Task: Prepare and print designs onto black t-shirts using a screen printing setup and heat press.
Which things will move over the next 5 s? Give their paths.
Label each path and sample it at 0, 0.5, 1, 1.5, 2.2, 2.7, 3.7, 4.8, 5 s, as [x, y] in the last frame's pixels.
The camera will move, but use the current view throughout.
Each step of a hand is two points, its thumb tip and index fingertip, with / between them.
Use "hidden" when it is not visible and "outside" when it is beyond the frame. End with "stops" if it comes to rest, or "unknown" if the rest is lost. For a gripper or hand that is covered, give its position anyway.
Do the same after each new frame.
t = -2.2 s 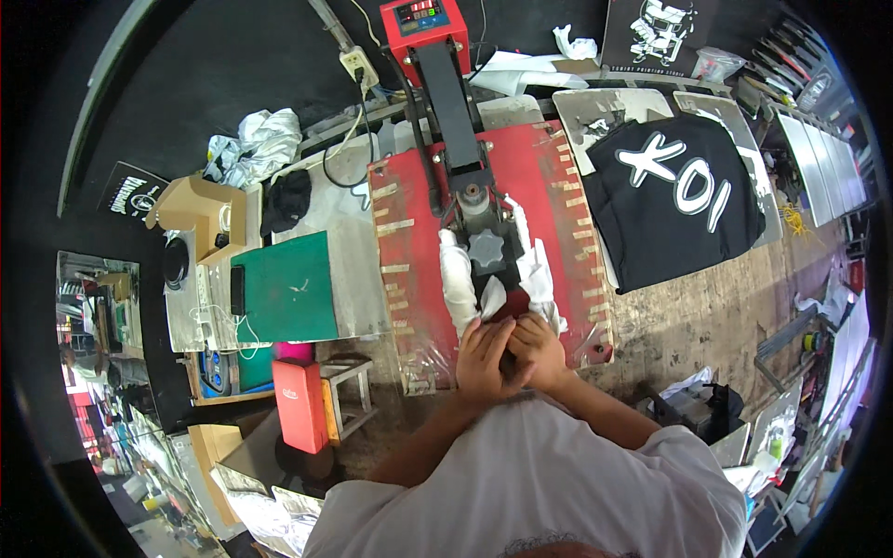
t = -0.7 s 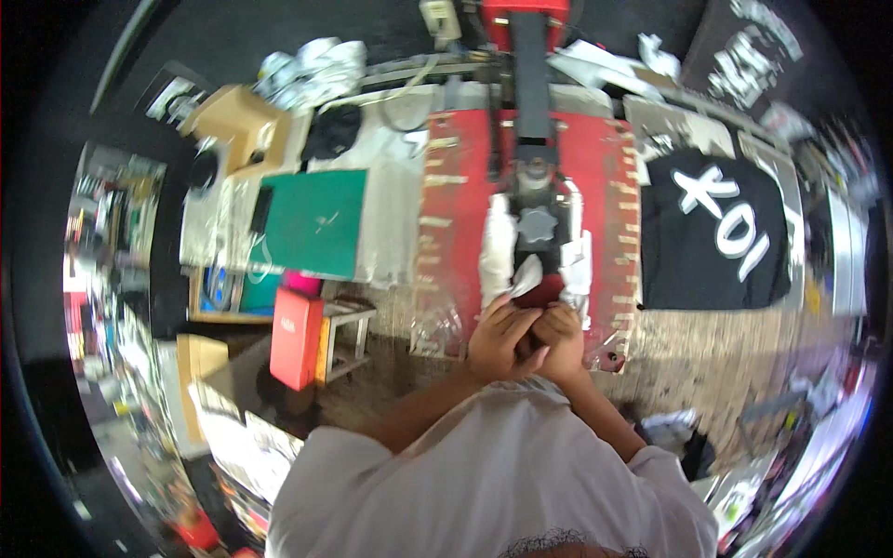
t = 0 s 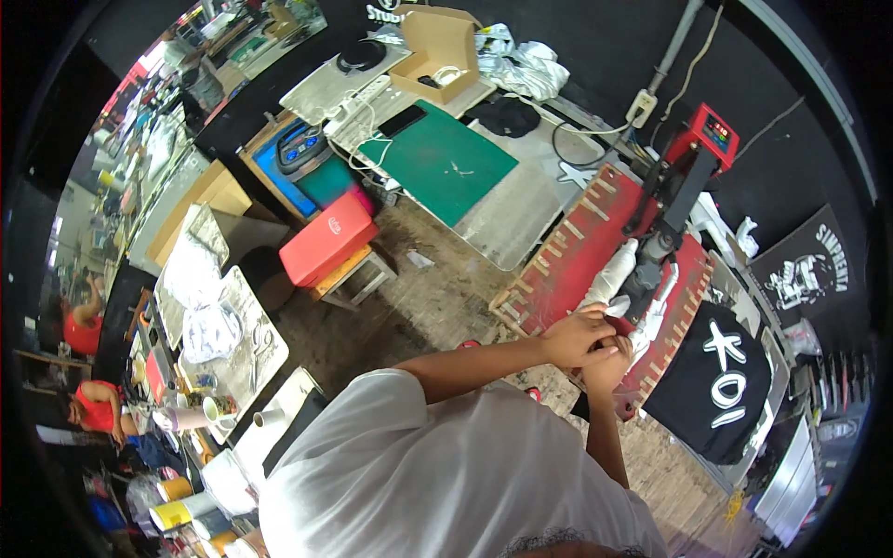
red heat press upper platen with wrapped handle: [624, 283] [618, 296] [623, 322] [623, 320] [608, 291] [604, 279] [609, 264] [617, 279] [616, 282]
left hand: [613, 351]/[614, 331] [457, 154]/[456, 154] [392, 135]/[380, 121] [422, 135]/[413, 111] [655, 267]/[627, 231] [647, 265]/[631, 249] [650, 250]/[646, 244] [470, 360]/[461, 359] [437, 369]/[415, 387]
right hand: [592, 335]/[598, 333] [576, 320]/[593, 318] [564, 357]/[590, 356] [564, 351]/[589, 348] [562, 334]/[584, 334] [552, 327]/[573, 330] [545, 335]/[571, 334] [565, 351]/[592, 333] [586, 356]/[604, 334]

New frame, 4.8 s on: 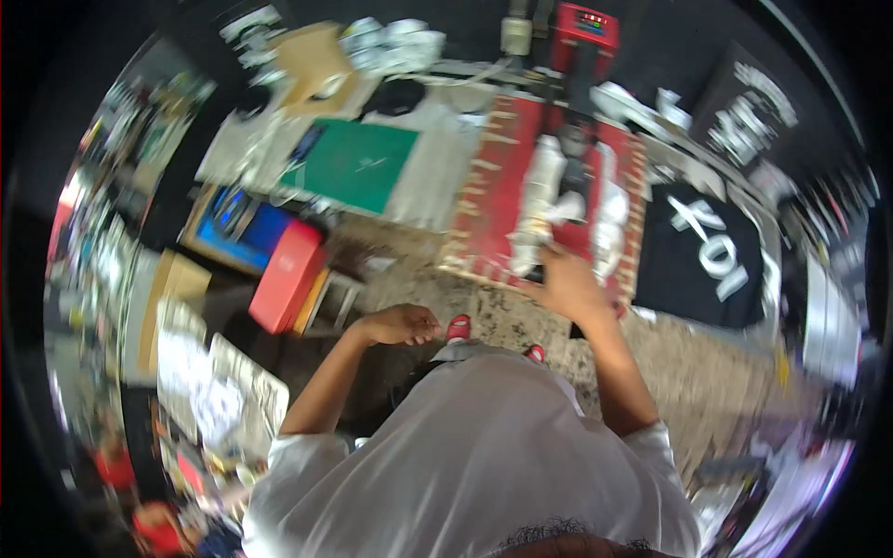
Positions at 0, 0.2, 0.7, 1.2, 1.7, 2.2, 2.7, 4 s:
left hand: [439, 328]/[434, 331] [419, 351]/[409, 376] [419, 361]/[434, 379] [415, 361]/[431, 377] [414, 360]/[422, 381] [411, 359]/[419, 382] [405, 354]/[419, 375] [425, 385]/[418, 378]
right hand: [519, 281]/[540, 253] [541, 277]/[549, 249] [571, 250]/[584, 214] [598, 222]/[617, 189] [496, 345]/[497, 337] [530, 326]/[535, 321] [531, 320]/[537, 317] [550, 341]/[554, 339]

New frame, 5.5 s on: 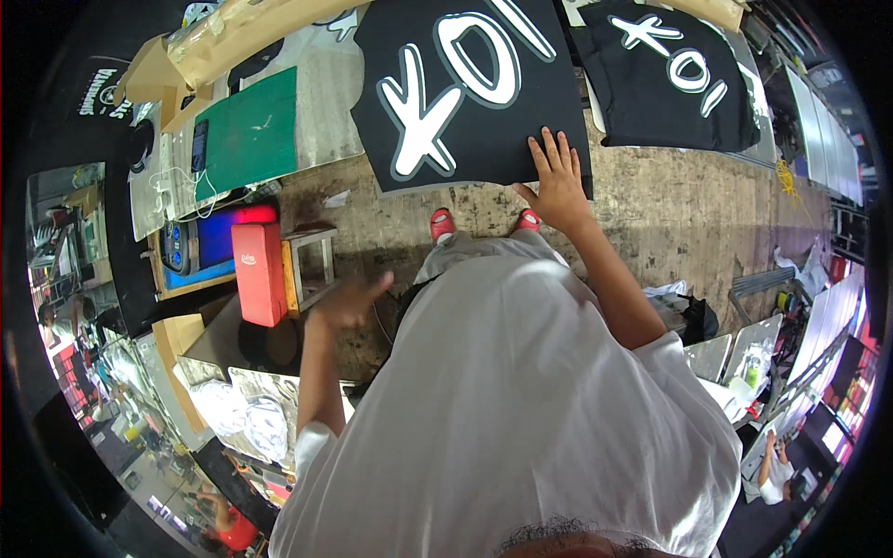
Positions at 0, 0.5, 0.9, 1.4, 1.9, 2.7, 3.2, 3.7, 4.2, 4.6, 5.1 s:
black shirt panel with white KOI print: [472, 95] [472, 95] [472, 95] [472, 95] [481, 87] [496, 120] [493, 131] [503, 146] [514, 220] [458, 316] [430, 365]
left hand: [390, 273]/[371, 291] [466, 149]/[427, 109] [432, 155]/[387, 123] [420, 189]/[441, 194] [494, 168]/[507, 180] [430, 212]/[429, 208] [446, 220]/[438, 221] [441, 218]/[434, 212] [413, 210]/[422, 199] [459, 180]/[477, 189] [561, 260]/[569, 267]
right hand: [517, 178]/[533, 132] [470, 129]/[503, 84] [537, 121]/[564, 103] [602, 169]/[561, 177] [618, 159]/[605, 162] [580, 233]/[603, 249] [510, 29]/[523, 16] [534, 47]/[544, 45] [592, 275]/[580, 283] [452, 389]/[443, 398] [375, 418]/[370, 400]

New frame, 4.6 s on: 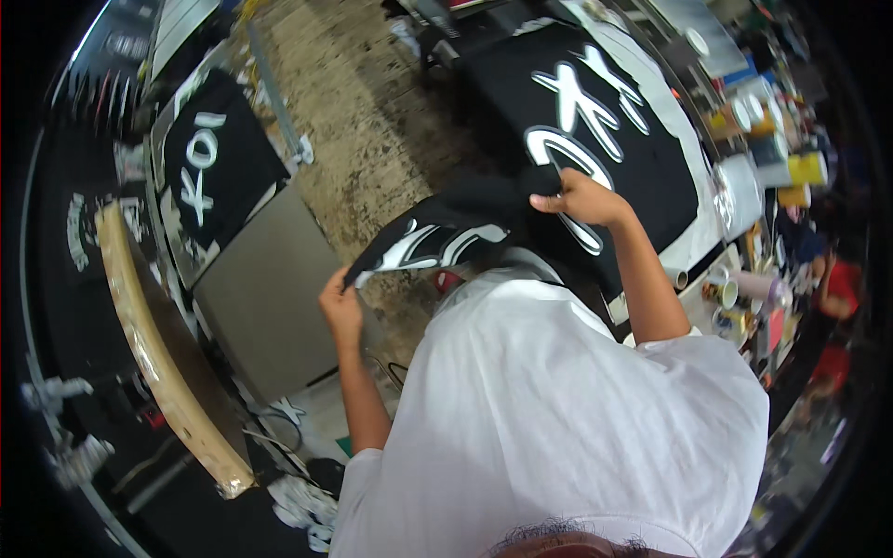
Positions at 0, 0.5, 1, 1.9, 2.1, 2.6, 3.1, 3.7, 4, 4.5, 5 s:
black shirt panel with white KOI print: [453, 227] [525, 228] [552, 195] [570, 159] [563, 163] [567, 163] [563, 159] [556, 166] [562, 159] [553, 167] [556, 160]
left hand: [352, 279]/[352, 261] [367, 166]/[372, 154] [432, 93]/[446, 92] [569, 50]/[562, 51] [566, 64]/[555, 59] [561, 59]/[541, 66] [480, 80]/[474, 81] [465, 108]/[460, 102] [478, 84]/[486, 84] [476, 96]/[467, 89] [476, 97]/[468, 92]
right hand: [529, 197]/[553, 199] [616, 262]/[603, 274] [625, 263]/[612, 267] [666, 227]/[660, 229] [657, 224]/[653, 229] [652, 224]/[646, 237] [582, 273]/[592, 276] [566, 265]/[568, 264] [594, 278]/[604, 261] [590, 281]/[587, 284] [598, 285]/[594, 288]

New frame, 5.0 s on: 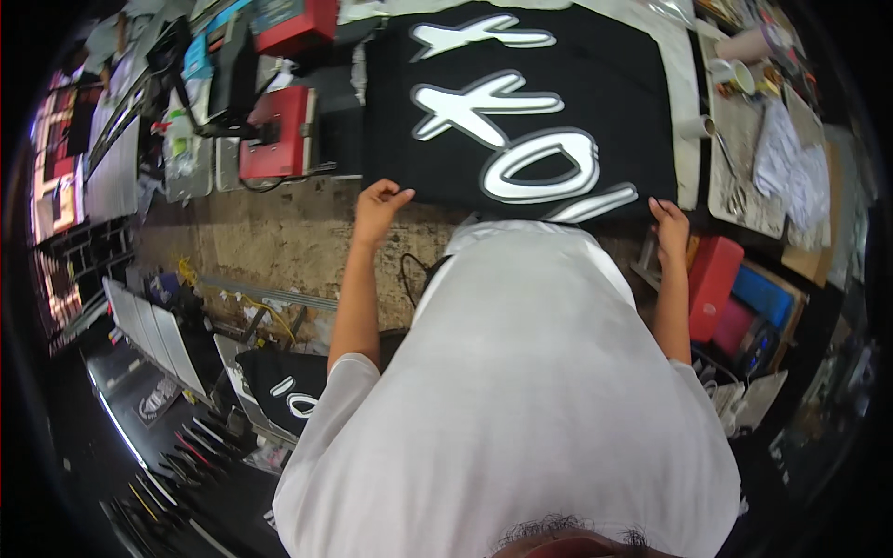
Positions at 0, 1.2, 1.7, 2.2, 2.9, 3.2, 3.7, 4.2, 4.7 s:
black shirt panel with white KOI print: [519, 146] [517, 141] [519, 145] [523, 136] [524, 140] [522, 137] [521, 135] [517, 123] [520, 127]
left hand: [412, 188]/[401, 191] [398, 177]/[394, 180] [398, 178]/[391, 183] [428, 70]/[423, 66] [424, 57]/[420, 57] [421, 62]/[412, 60] [401, 161]/[373, 153] [416, 175]/[408, 182] [395, 185]/[396, 185]
right hand: [652, 197]/[652, 201] [656, 192]/[660, 195] [667, 202]/[659, 193] [623, 81]/[631, 78] [628, 75]/[633, 75] [619, 78]/[627, 63] [569, 76]/[585, 47] [565, 88]/[580, 57] [567, 87]/[579, 55]

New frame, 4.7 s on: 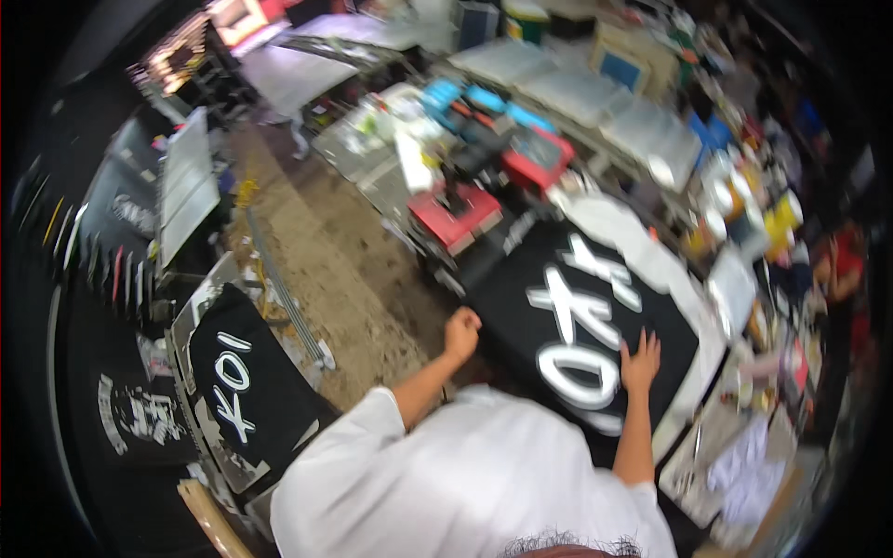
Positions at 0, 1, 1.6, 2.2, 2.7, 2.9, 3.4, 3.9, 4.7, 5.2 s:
white lint roller: [687, 413] [687, 413] [687, 413] [690, 415] [630, 343] [550, 305] [582, 262] [604, 279] [573, 335] [555, 387]
left hand: [473, 316]/[474, 316] [476, 307]/[471, 304] [506, 303]/[496, 296] [574, 322]/[582, 287] [546, 355]/[549, 318] [548, 355]/[551, 319] [550, 357]/[554, 319] [539, 363]/[548, 331] [549, 318]/[559, 306] [560, 333]/[570, 304]
right hand: [623, 342]/[645, 326] [628, 392]/[653, 384] [619, 454]/[623, 457] [690, 414]/[697, 417] [645, 355]/[639, 351] [577, 306]/[564, 305] [610, 267]/[586, 269] [630, 283]/[606, 284] [608, 317]/[588, 325] [580, 379]/[566, 389]

